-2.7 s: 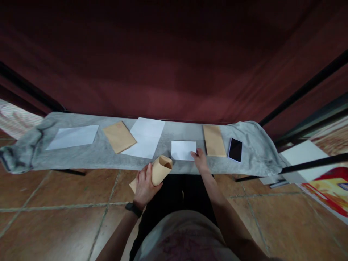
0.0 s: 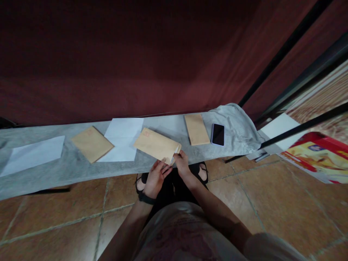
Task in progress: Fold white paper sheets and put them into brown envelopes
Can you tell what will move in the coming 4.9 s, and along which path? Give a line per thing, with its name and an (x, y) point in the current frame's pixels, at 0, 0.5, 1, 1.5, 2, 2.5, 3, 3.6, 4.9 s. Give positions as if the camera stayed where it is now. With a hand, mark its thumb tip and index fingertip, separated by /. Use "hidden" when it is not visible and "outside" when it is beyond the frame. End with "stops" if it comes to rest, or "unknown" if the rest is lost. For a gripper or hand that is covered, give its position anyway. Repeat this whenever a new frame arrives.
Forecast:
brown envelope: (157, 146) (159, 145) (161, 143) (161, 141) (157, 139) stops
left hand: (165, 161)/(164, 161) (168, 162)/(164, 162) (168, 161)/(160, 152) (162, 158)/(154, 149) (161, 146)/(161, 138) (166, 142)/(168, 134) (161, 159)/(164, 152) (156, 160)/(162, 155) (164, 166)/(167, 154)
right hand: (173, 155)/(171, 153) (174, 151)/(174, 152) (174, 151)/(174, 151) (174, 153)/(173, 152) (170, 155)/(165, 153) (173, 155)/(167, 153) (175, 151)/(168, 151) (173, 155)/(167, 154) (157, 136)/(155, 128)

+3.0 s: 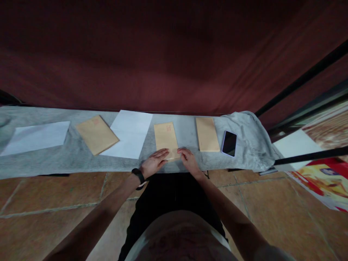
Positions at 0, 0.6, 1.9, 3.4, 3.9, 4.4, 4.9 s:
left hand: (167, 162)/(171, 154) (161, 161)/(168, 157) (169, 169)/(174, 157) (173, 134)/(174, 126) (175, 154)/(178, 144) (166, 163)/(168, 156) (164, 160)/(168, 156)
right hand: (183, 155)/(176, 154) (180, 159)/(174, 157) (165, 136)/(164, 127) (175, 166)/(170, 156) (176, 165)/(171, 159) (176, 159)/(173, 158) (177, 157)/(174, 155)

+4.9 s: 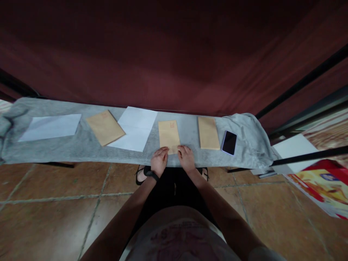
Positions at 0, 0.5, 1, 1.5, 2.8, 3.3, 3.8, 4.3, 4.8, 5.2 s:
brown envelope: (169, 136) (169, 136) (170, 136) (170, 136) (169, 136) (170, 136) (184, 131) (179, 136) stops
left hand: (167, 153)/(170, 150) (169, 158)/(173, 151) (171, 163)/(169, 151) (176, 157)/(177, 148) (170, 162)/(170, 150) (165, 152)/(160, 141) (178, 143)/(173, 138) (172, 149)/(171, 142) (185, 141)/(185, 134) (188, 132)/(188, 125)
right hand: (178, 152)/(176, 149) (177, 160)/(174, 152) (179, 160)/(177, 152) (177, 161)/(175, 152) (176, 161)/(174, 153) (173, 158)/(173, 151) unknown

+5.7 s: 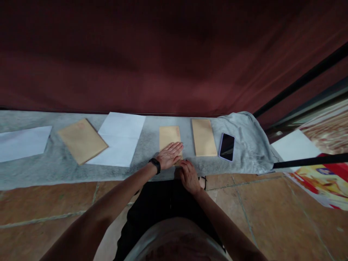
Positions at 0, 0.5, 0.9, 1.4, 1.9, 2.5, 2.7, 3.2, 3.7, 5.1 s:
brown envelope: (171, 144) (170, 146) (170, 145) (170, 146) (171, 146) (171, 145) (171, 145) (173, 144) (206, 135) (204, 135)
left hand: (180, 158)/(183, 148) (178, 178)/(183, 163) (176, 180)/(181, 167) (176, 180)/(182, 166) (174, 183)/(179, 169) unknown
right hand: (182, 172)/(177, 165) (183, 168)/(179, 163) (172, 154)/(170, 145) (173, 147)/(173, 137) (177, 167)/(176, 157) (180, 162)/(182, 157) (181, 160)/(182, 156) (185, 160)/(184, 157) (219, 151)/(216, 150) (214, 155)/(213, 153)

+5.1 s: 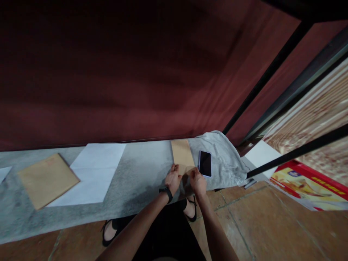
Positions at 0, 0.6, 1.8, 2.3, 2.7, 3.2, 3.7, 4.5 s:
white paper sheet: (94, 172) (90, 174) (89, 174) (88, 173) (90, 174) (135, 182) (143, 173) (142, 171)
left hand: (179, 176)/(180, 166) (120, 184)/(107, 179) (100, 191)/(102, 190) (99, 187)/(88, 194) (92, 184)/(85, 190) (156, 188)/(159, 186) (157, 196)/(156, 183) (151, 199)/(151, 184)
right hand: (194, 173)/(194, 171) (169, 191)/(167, 182) (169, 191)/(167, 182) (169, 191)/(167, 182) (169, 191)/(167, 182) (170, 183)/(166, 179) (164, 177)/(162, 174) (148, 185)/(149, 175)

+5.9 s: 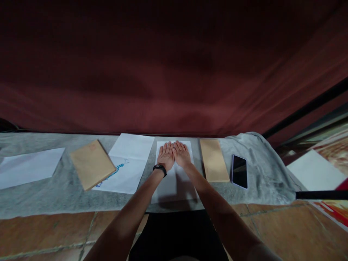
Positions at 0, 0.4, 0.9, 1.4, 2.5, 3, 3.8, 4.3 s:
white paper sheet: (175, 168) (175, 169) (175, 168) (175, 170) (175, 170) (175, 171) (177, 180) (176, 182)
left hand: (173, 154)/(173, 145) (169, 152)/(164, 144) (173, 184)/(174, 171) (165, 196)/(161, 180) (165, 206)/(169, 190) (163, 205)/(167, 192) (159, 216)/(167, 208) (152, 204)/(161, 192)
right hand: (175, 150)/(175, 144) (179, 149)/(183, 141) (178, 183)/(179, 170) (189, 191)/(191, 177) (192, 201)/(194, 186) (193, 201)/(194, 186) (206, 201)/(196, 188) (204, 205)/(193, 195)

